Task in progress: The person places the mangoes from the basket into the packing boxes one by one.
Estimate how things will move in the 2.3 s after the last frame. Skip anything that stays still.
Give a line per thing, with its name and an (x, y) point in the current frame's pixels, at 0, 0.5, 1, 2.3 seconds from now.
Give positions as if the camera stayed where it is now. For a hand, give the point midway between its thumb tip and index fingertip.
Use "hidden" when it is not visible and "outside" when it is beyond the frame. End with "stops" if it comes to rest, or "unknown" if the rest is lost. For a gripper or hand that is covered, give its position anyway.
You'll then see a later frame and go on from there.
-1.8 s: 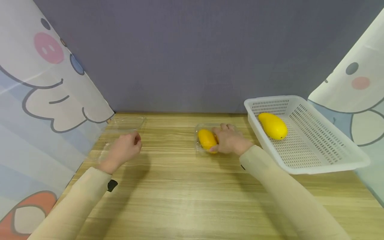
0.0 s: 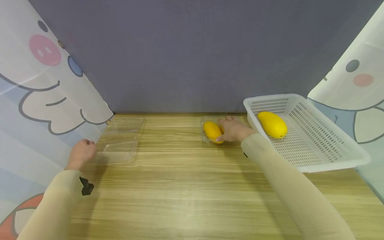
clear plastic clamshell box: (121, 141) (123, 139) (128, 141) (144, 142)
left hand: (84, 145) (91, 145) (100, 147) (116, 145)
right hand: (218, 130) (218, 129) (218, 128) (244, 107)

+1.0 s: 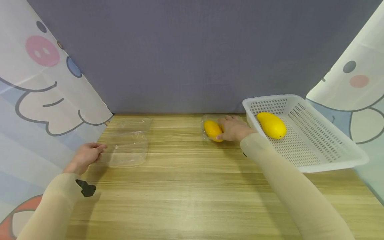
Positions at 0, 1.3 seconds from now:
clear plastic clamshell box: (128, 142) (143, 142)
left hand: (99, 148) (115, 146)
right hand: (217, 129) (244, 107)

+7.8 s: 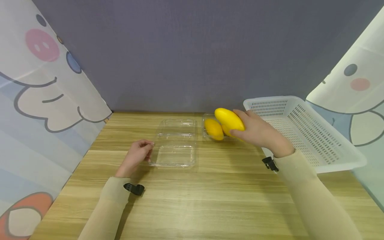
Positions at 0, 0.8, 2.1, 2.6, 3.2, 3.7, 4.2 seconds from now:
large yellow mango: (230, 122) (210, 131) (181, 141) (175, 143) (169, 147) (171, 150) (172, 150)
right hand: (233, 121) (210, 131) (181, 142) (174, 144) (168, 148) (168, 151) (168, 151)

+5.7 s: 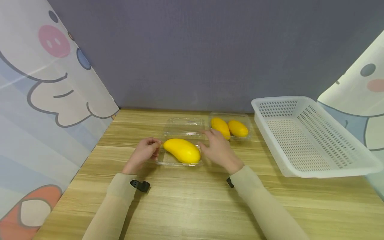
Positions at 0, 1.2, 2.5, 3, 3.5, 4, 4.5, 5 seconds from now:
clear plastic clamshell box: (182, 142) (183, 142) (183, 143) (183, 141) (182, 140) (182, 142) (182, 150) (182, 149)
left hand: (158, 144) (158, 144) (160, 136) (159, 136) (159, 137) (159, 137) (157, 138) (155, 135)
right hand: (199, 138) (202, 146) stops

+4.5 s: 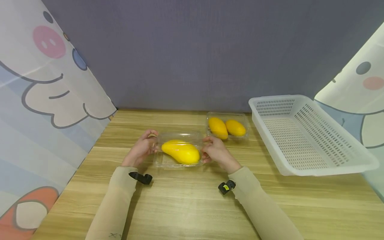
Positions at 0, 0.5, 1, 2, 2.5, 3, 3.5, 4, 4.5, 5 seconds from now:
large yellow mango: (181, 151) (181, 151) (181, 151) (181, 151) (182, 150) (181, 150) (179, 148) (180, 149) (181, 147) (182, 143)
left hand: (155, 139) (153, 135) (154, 135) (158, 137) (156, 141) (154, 147) (152, 145) stops
right hand: (200, 146) (201, 146) (202, 138) (202, 146) (202, 147) (201, 147) (199, 151) (199, 164) (199, 162) (199, 159)

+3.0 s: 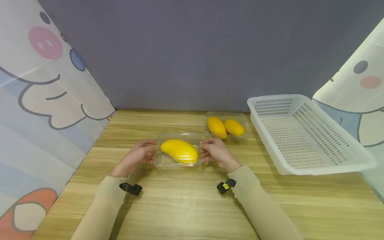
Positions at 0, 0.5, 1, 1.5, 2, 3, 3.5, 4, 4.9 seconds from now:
clear plastic clamshell box: (178, 150) (177, 148) (177, 149) (179, 146) (179, 143) (180, 140) (181, 138) (181, 136) (181, 132)
large yellow mango: (180, 151) (178, 148) (179, 149) (180, 147) (180, 143) (181, 142) (182, 139) (183, 137) (182, 132)
left hand: (153, 147) (151, 145) (151, 145) (152, 144) (152, 143) (154, 148) (155, 146) (156, 144) (157, 138)
right hand: (200, 147) (198, 151) (198, 164) (198, 162) (198, 159) (198, 157) (199, 155) (199, 152) (198, 146)

